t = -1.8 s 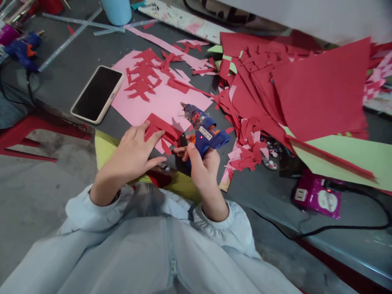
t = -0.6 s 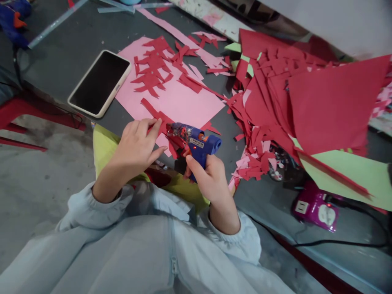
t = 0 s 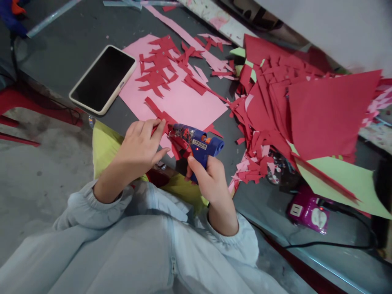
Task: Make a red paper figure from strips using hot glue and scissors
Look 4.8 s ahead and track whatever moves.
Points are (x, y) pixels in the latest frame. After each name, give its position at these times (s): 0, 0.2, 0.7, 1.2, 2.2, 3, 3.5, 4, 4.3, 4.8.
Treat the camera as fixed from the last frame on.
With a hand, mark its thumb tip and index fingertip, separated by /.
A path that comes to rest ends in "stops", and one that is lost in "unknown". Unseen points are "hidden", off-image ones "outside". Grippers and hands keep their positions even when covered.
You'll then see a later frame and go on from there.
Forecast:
blue hot glue gun: (198, 144) (199, 144) (199, 143) (198, 143) (200, 144) (230, 141) (227, 141) (226, 141) stops
left hand: (167, 149)/(165, 123) (167, 149)/(167, 122) (167, 148)/(165, 122) (166, 148)/(164, 122) (166, 148)/(164, 122) (167, 148)/(165, 122) (168, 147)/(169, 128) (167, 147)/(170, 127) (169, 147)/(168, 125) (171, 150)/(174, 132)
right hand: (186, 157)/(189, 174) (186, 157)/(189, 174) (187, 158)/(190, 175) (186, 158)/(189, 173) (186, 158)/(190, 174) (210, 152)/(208, 155) (208, 153)/(203, 155) stops

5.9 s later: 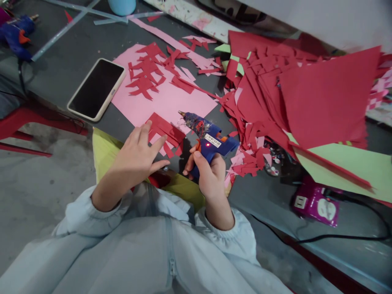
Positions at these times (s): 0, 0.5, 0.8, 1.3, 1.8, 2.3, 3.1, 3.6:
blue hot glue gun: (210, 137) (210, 137) (209, 137) (209, 137) (209, 137) (238, 147) (264, 192) (262, 184)
red paper strip figure: (165, 132) (166, 132) (166, 133) (166, 132) (163, 131) (161, 126) (188, 159) (197, 159)
left hand: (166, 161)/(164, 136) (166, 158)/(159, 129) (166, 148)/(163, 126) (164, 146)/(161, 128) (148, 125)/(158, 111) (152, 118)/(156, 111) (186, 156)/(184, 147) (195, 159)/(190, 146)
right hand: (194, 151)/(190, 155) (194, 151)/(190, 155) (193, 151)/(189, 155) (193, 151)/(189, 155) (194, 148)/(189, 143) (209, 152)/(210, 145) (252, 200)/(259, 202) (246, 186)/(260, 193)

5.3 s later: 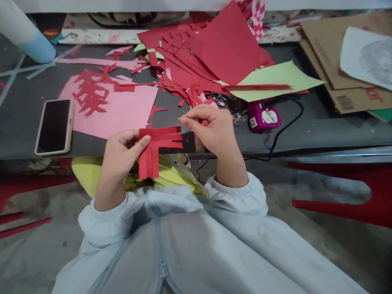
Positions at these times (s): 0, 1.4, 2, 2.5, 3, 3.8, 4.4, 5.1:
red paper strip figure: (154, 143) (148, 130) (151, 132) (154, 130) (144, 130) (138, 114) (157, 126) (154, 126)
left hand: (153, 137)/(150, 139) (141, 132)/(138, 134) (142, 137)/(139, 137) (146, 134)/(143, 136) (136, 134)/(134, 137) (132, 137)/(132, 117) (138, 145)/(148, 131) (155, 134)/(151, 137)
right hand: (180, 120)/(179, 125) (190, 105)/(187, 112) (177, 108)/(178, 116) (157, 126)/(163, 133) (180, 114)/(180, 121) (176, 111)/(175, 118) (155, 123)/(162, 130) (151, 127)/(159, 133)

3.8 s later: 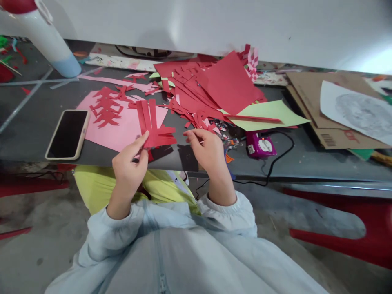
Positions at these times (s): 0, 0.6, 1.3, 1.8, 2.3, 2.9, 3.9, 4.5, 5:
red paper strip figure: (153, 131) (169, 143) (166, 143) (167, 146) (167, 147) (165, 148) (161, 151) (164, 146) (157, 135)
left hand: (143, 150)/(147, 133) (149, 159)/(160, 147) (167, 151)/(161, 152) (162, 150)/(159, 159) (162, 150)/(160, 159) (162, 151)/(159, 155) (157, 151)/(157, 155) (153, 135)/(158, 154) (155, 141)/(151, 147)
right hand: (186, 132)/(183, 137) (169, 141)/(172, 147) (164, 144)/(169, 150) (164, 146)/(172, 155) (157, 153)/(171, 158) (162, 147)/(173, 155) (181, 134)/(182, 139) (160, 142)/(176, 151) (161, 121)/(169, 133)

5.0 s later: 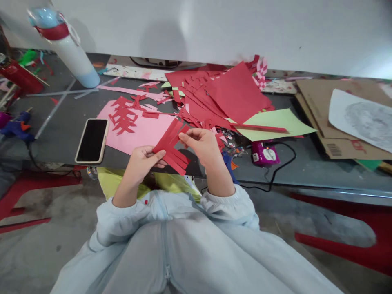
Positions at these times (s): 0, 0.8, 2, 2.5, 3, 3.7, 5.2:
red paper strip figure: (171, 145) (157, 143) (149, 139) (149, 141) (148, 143) (152, 142) (145, 145)
scissors with red and yellow handles: hidden hidden hidden hidden hidden (6, 104) (53, 115)
left hand: (171, 151)/(165, 153) (155, 149)/(149, 155) (140, 141)/(128, 152) (141, 141)/(132, 152) (142, 143)/(131, 152) (145, 142)/(134, 151) (53, 130)/(47, 129)
right hand: (176, 134)/(182, 142) (147, 149)/(158, 151) (146, 137)/(154, 140) (146, 131)/(155, 136) (150, 126)/(159, 135) (151, 129)/(160, 133) (158, 127)/(160, 123)

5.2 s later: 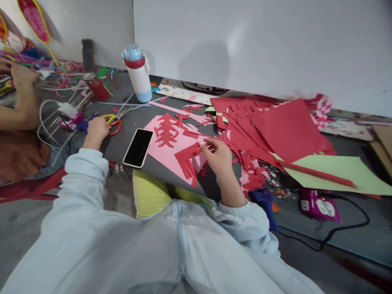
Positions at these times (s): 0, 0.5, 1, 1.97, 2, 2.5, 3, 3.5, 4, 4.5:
red paper strip figure: (187, 158) (187, 158) (187, 158) (189, 157) (189, 157) (185, 135) (193, 131) (191, 131) (191, 127) (187, 125)
scissors with red and yellow handles: (116, 118) (134, 118) (200, 136) (237, 159) (237, 160) (252, 161) (256, 161) (244, 161) (232, 161) (222, 161)
left hand: (111, 128)/(106, 127) (126, 132)/(125, 131) (185, 154)/(186, 150) (184, 158)/(179, 151) (184, 157)/(179, 151) (180, 143)/(182, 142) (190, 141)/(185, 137) (193, 138)/(183, 134) (201, 138)/(190, 137) (199, 137)/(190, 137)
right hand: (201, 145)/(202, 141) (192, 145)/(190, 148) (188, 147)/(187, 147) (233, 173)/(232, 173) (232, 174)/(232, 174) (239, 182)/(230, 179) (236, 184)/(227, 183) (231, 182)/(221, 186) (226, 182)/(214, 186) (219, 184)/(209, 185)

